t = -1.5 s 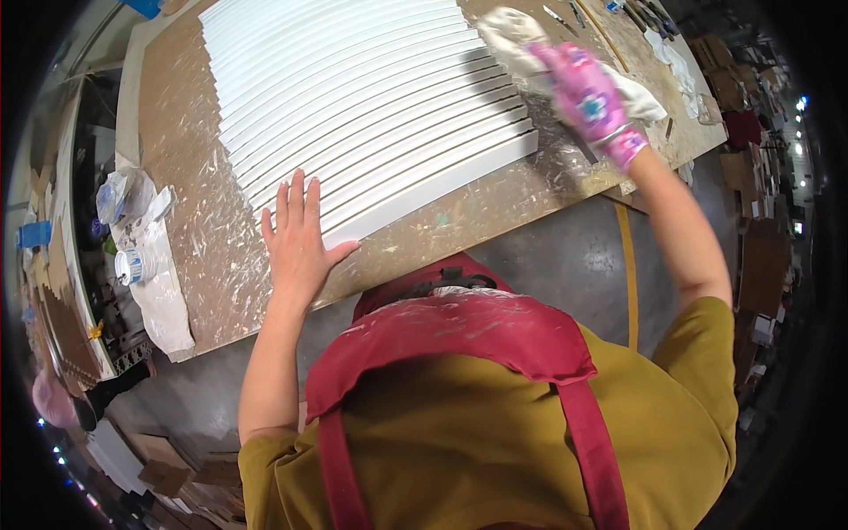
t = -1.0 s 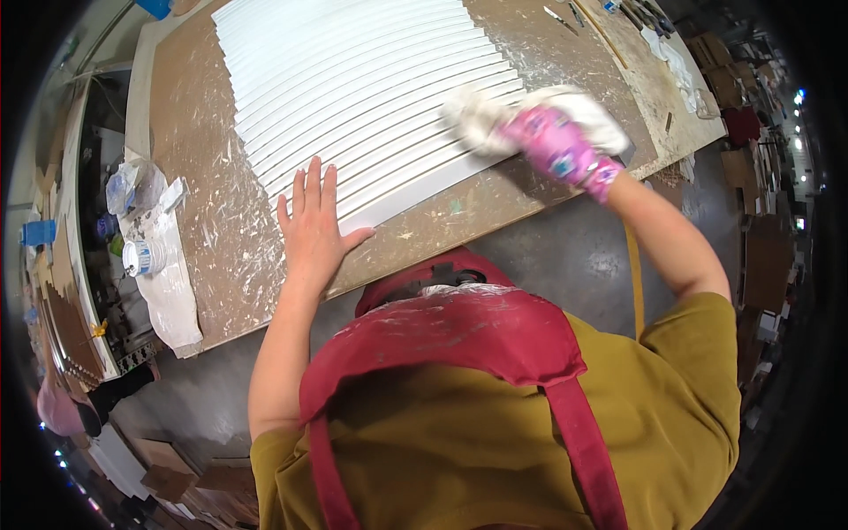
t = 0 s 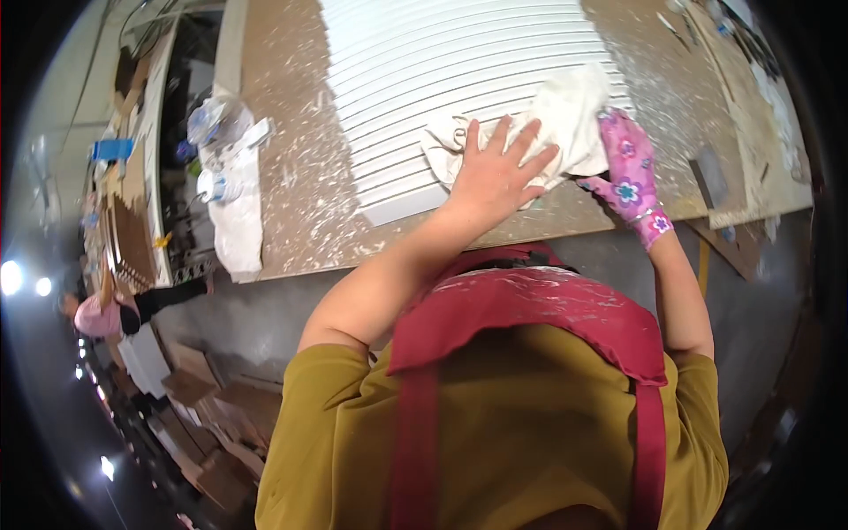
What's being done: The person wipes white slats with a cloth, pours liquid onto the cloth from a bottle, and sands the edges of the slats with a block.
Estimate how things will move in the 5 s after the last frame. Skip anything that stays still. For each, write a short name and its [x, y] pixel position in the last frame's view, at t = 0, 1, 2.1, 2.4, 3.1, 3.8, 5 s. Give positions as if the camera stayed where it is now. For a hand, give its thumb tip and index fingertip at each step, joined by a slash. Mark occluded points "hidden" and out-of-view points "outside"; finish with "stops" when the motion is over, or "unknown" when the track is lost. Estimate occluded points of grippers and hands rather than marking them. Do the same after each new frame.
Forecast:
cream wiping cloth: [533, 132] [380, 80] [331, 4] [375, 14] outside outside outside
left hand: [542, 193]/[551, 146] [372, 74]/[356, 59] [354, 3]/[341, 2] [378, 39]/[369, 29] [295, 3]/[287, 6] outside outside
right hand: [588, 173]/[606, 118] [541, 139]/[533, 74] [527, 12]/outside [534, 14]/outside outside outside outside

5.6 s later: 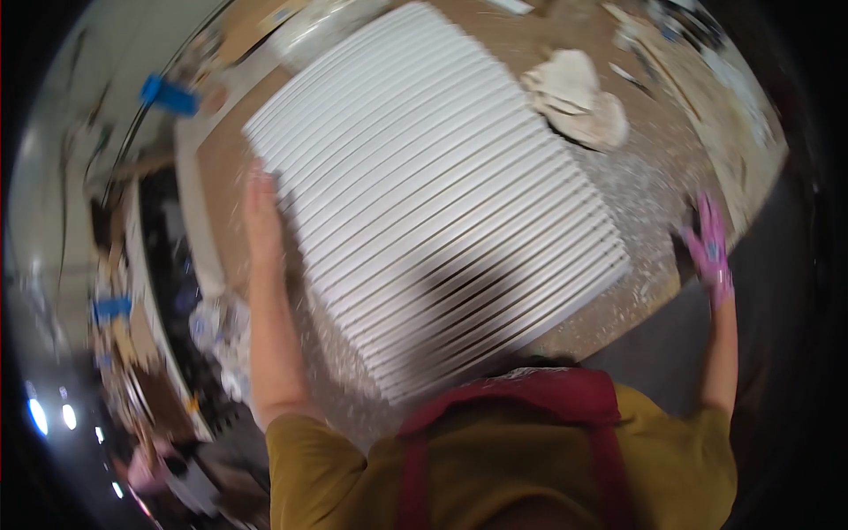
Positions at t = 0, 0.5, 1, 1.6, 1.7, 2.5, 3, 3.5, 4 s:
white sanding block: [259, 331] [259, 331] [259, 331] [251, 319] [256, 327] [221, 381] [234, 381] [234, 387] [230, 376]
paint-covered putty knife: [232, 390] [232, 390] [232, 390] [225, 395] [224, 396] [215, 402] [218, 403] [237, 394] [238, 386]
left hand: [261, 176]/[263, 163] [313, 402]/[315, 393] [228, 392]/[230, 395] [240, 372]/[236, 373] [239, 376]/[237, 375] [210, 404]/[217, 410] [218, 411]/[223, 418] [239, 398]/[242, 401] [244, 392]/[248, 396]
right hand: [688, 229]/[699, 196] [563, 146]/[547, 112] [278, 331]/[255, 309] [265, 319]/[250, 302] [263, 331]/[260, 314] [231, 382]/[215, 366] [229, 372]/[236, 374] [233, 375]/[235, 379] [228, 364]/[231, 368]

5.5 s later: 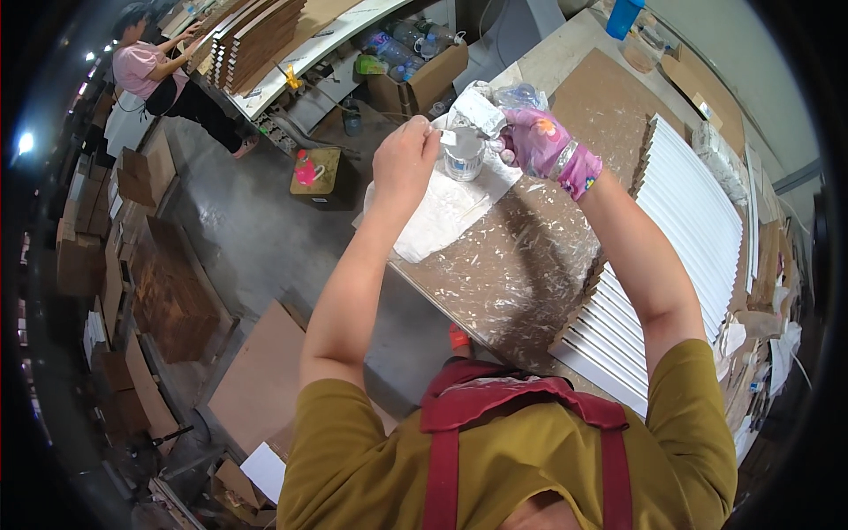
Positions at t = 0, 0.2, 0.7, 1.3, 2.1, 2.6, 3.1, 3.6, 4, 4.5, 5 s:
white sanding block: [481, 113] [474, 121] [454, 118] [483, 128] [486, 120] [488, 106] [482, 160] [687, 246] [642, 324] [645, 287] [705, 331]
left hand: [438, 135]/[424, 141] [452, 132]/[440, 134] [441, 129]/[432, 136] [433, 120]/[422, 125] [449, 127]/[439, 129] [449, 129]/[440, 128] [437, 124]/[427, 126] [506, 230]/[498, 234] [546, 347]/[552, 316] [543, 353]/[556, 309] [540, 349]/[552, 308]
right hand: [503, 108]/[492, 118] [493, 122]/[487, 126] [468, 131]/[469, 111] [502, 127]/[490, 129] [506, 122]/[492, 128] [503, 107]/[489, 104] [498, 163]/[490, 164] [698, 260]/[690, 244] [640, 339]/[653, 317] [644, 306]/[657, 285] [702, 336]/[700, 335]

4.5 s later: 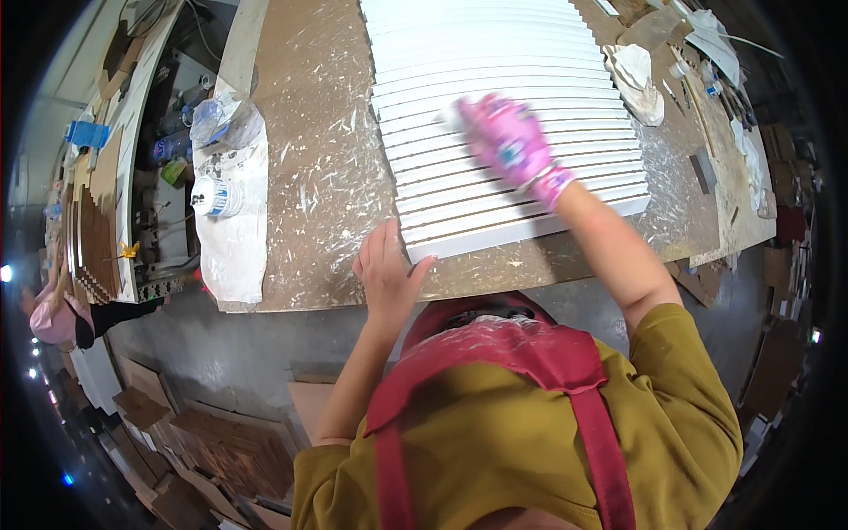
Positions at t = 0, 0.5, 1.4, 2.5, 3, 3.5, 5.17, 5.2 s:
white sanding block: [454, 117] [589, 86] [427, 169] [569, 169] [652, 170] [600, 148] [373, 166] [370, 158]
left hand: [426, 262]/[391, 221] [421, 261]/[389, 222] [428, 255]/[399, 222] [409, 258]/[385, 226] [395, 263]/[371, 230] [405, 263]/[382, 229] [422, 269]/[396, 234] [423, 270]/[397, 235]
right hand: [475, 132]/[464, 102] [589, 93]/[590, 94] [452, 194]/[434, 159] [575, 195]/[576, 161] [657, 182]/[662, 167] [609, 166]/[609, 141] [391, 142]/[384, 139] [384, 150]/[379, 149]

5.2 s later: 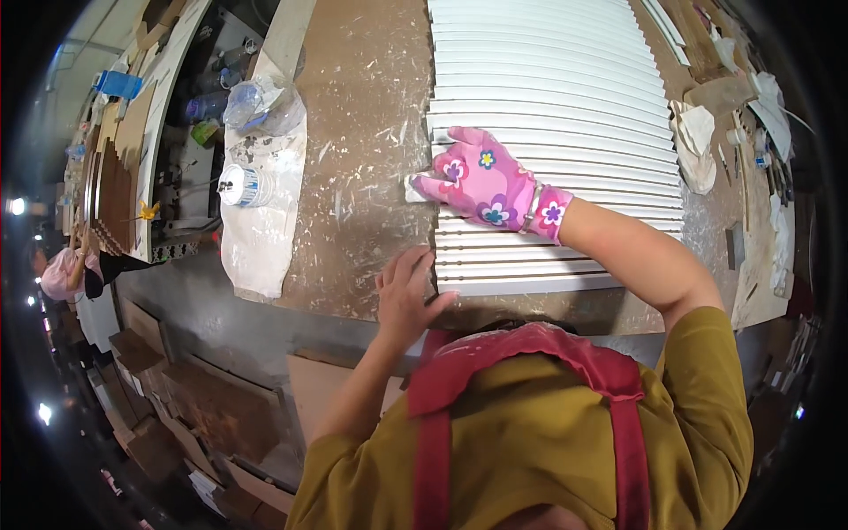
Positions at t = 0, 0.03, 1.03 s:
white sanding block: [419, 188] [417, 179] [473, 56]
left hand: [448, 295]/[428, 256] [448, 295]/[429, 257] [363, 155]/[357, 140]
right hand: [442, 167]/[436, 162] [433, 173]/[428, 171] [476, 70]/[483, 70]

